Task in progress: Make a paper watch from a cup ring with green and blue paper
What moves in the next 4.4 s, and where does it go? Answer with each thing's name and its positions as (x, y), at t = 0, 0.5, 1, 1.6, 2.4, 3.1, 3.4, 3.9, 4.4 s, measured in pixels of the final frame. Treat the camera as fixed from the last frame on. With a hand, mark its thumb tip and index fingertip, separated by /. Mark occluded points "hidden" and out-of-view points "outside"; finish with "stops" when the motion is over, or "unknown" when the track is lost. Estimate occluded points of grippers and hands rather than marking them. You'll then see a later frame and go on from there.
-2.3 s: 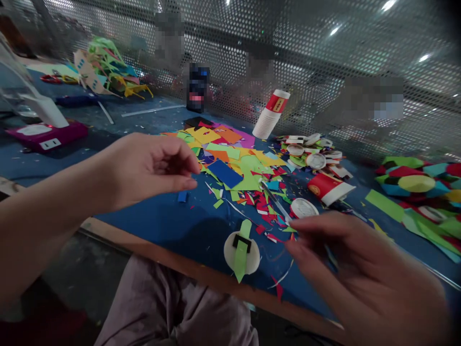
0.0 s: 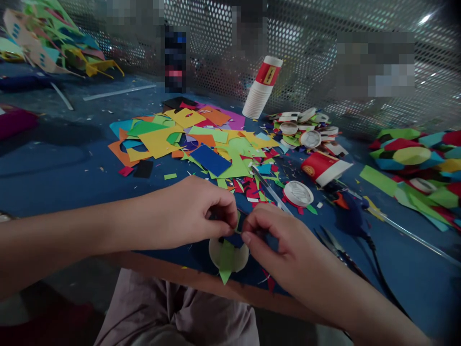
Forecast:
white cup ring watch with green strap: (228, 253) (228, 253) (228, 253) (228, 253) (235, 246) (233, 248) (230, 247) stops
small blue paper piece: (235, 240) (231, 246) (230, 244) (230, 247) (232, 247) (233, 247) (228, 262) stops
left hand: (225, 229)/(227, 235) (216, 236)/(211, 241) (210, 234)/(210, 241) (210, 233)/(212, 243) (214, 236)/(217, 257) (209, 239)/(226, 262) (212, 262)/(229, 228) (207, 252)/(228, 217) (204, 252)/(228, 216)
right hand: (247, 230)/(247, 247) (244, 237)/(244, 250) (246, 235)/(243, 248) (244, 237)/(243, 241) (247, 230)/(246, 231) (243, 208)/(241, 213) (240, 209)/(238, 218) (239, 218)/(237, 227) (242, 218)/(234, 224)

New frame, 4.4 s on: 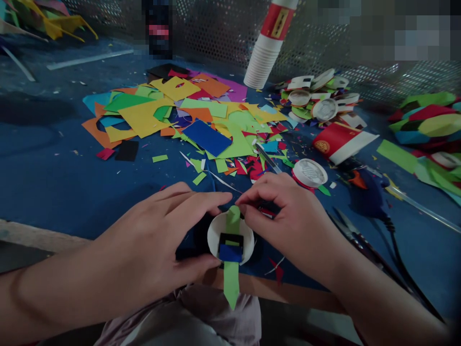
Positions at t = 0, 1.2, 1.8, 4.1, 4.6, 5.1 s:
white cup ring watch with green strap: (230, 241) (230, 241) (230, 240) (238, 248) stops
blue paper sheet: (207, 137) (207, 137) (207, 137) (195, 118) (225, 85) hidden
left hand: (203, 242)/(229, 202) (201, 241)/(229, 201) (201, 244)/(232, 203) (210, 135)/(211, 127) (226, 108)/(217, 118) (269, 157)/(243, 147)

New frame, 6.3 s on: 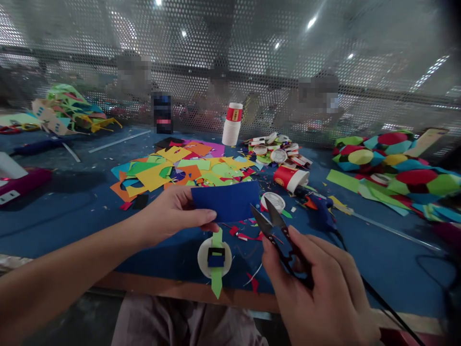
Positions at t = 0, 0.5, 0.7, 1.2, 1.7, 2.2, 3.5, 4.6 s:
blue paper sheet: (225, 202) (221, 200) (222, 204) (224, 214) (228, 234) (226, 233) (213, 203) (230, 207)
dark thread snips: (283, 243) (262, 257) (287, 259) (293, 229) (277, 229) (275, 231) (298, 235) (256, 239)
left hand: (221, 220)/(218, 219) (225, 221)/(220, 208) unknown
right hand: (272, 228)/(288, 232) (265, 239)/(264, 228) (309, 235)/(279, 250) (249, 223)/(253, 224) (254, 226)/(243, 229) (254, 234)/(248, 250) (264, 228)/(258, 237) (252, 237)/(255, 226)

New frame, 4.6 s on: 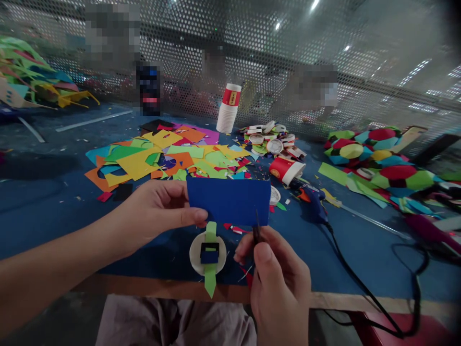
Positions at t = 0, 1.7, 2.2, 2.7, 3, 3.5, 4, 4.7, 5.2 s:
blue paper sheet: (228, 201) (202, 174) (221, 201) (223, 210) (223, 212) (221, 207) (222, 212) stops
dark thread snips: (257, 237) (234, 233) (241, 237) (250, 238) (249, 239) (249, 242) (250, 243) (253, 244) (254, 243)
left hand: (214, 216)/(211, 210) (199, 181)/(183, 190) (223, 228)/(214, 194) (226, 247)/(221, 211) (222, 243)/(221, 213) (226, 242)/(220, 206) (224, 244)/(221, 210) (224, 226)/(219, 210) (224, 234)/(219, 213)
right hand: (253, 235)/(256, 223) (229, 235)/(221, 225) (236, 236)/(228, 237) (247, 239)/(239, 238) (243, 240)/(238, 235) (247, 245)/(243, 233) (244, 245)/(243, 236) (249, 249)/(251, 232) (249, 249)/(255, 235)

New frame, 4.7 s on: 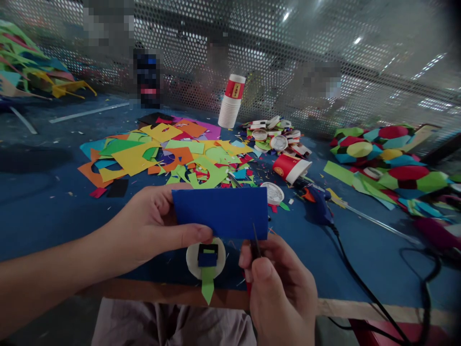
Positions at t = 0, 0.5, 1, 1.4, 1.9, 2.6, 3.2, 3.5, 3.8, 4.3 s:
blue paper sheet: (220, 213) (222, 215) (228, 229) (229, 233) (232, 237) (231, 237) (209, 215) (210, 213) stops
dark thread snips: (256, 249) (257, 248) (262, 249) (265, 247) (266, 239) (267, 235) (251, 240) (228, 242) (221, 239) (256, 240)
narrow blue paper strip: hidden hidden hidden hidden hidden hidden (252, 230) (225, 237) (207, 215) (206, 178)
left hand: (224, 230)/(218, 211) (224, 238)/(219, 214) (226, 256)/(219, 238) (225, 264)/(224, 237) (225, 257)/(224, 244) (228, 252)/(221, 240) (205, 192)/(208, 182) (220, 224)/(220, 220) (213, 223)/(202, 213) (204, 194)/(186, 185)
right hand: (251, 254)/(254, 235) (250, 254)/(258, 239) (252, 251)/(254, 233) (255, 253)/(257, 240) (257, 248)/(260, 238) (260, 237)/(252, 249) (246, 233)/(234, 265) (227, 235)/(215, 268) (222, 239)/(217, 238) (255, 231)/(246, 223)

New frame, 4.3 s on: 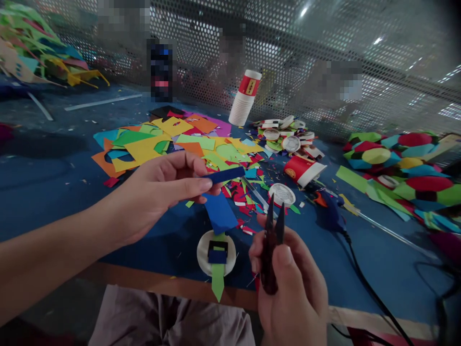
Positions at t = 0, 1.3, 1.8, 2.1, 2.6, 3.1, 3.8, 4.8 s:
dark thread snips: (272, 242) (308, 254) (267, 247) (270, 245) (247, 235) (248, 245) (251, 245) (276, 239)
narrow blue paper strip: (225, 175) hidden (229, 192) (235, 193) (239, 196) (245, 229) (248, 234) (214, 195)
right hand: (272, 233)/(260, 224) (321, 240)/(280, 229) (268, 240)/(259, 225) (265, 240)/(259, 227) (240, 243)/(247, 226) (242, 245)/(233, 245) (246, 247)/(242, 260) (277, 237)/(272, 228)

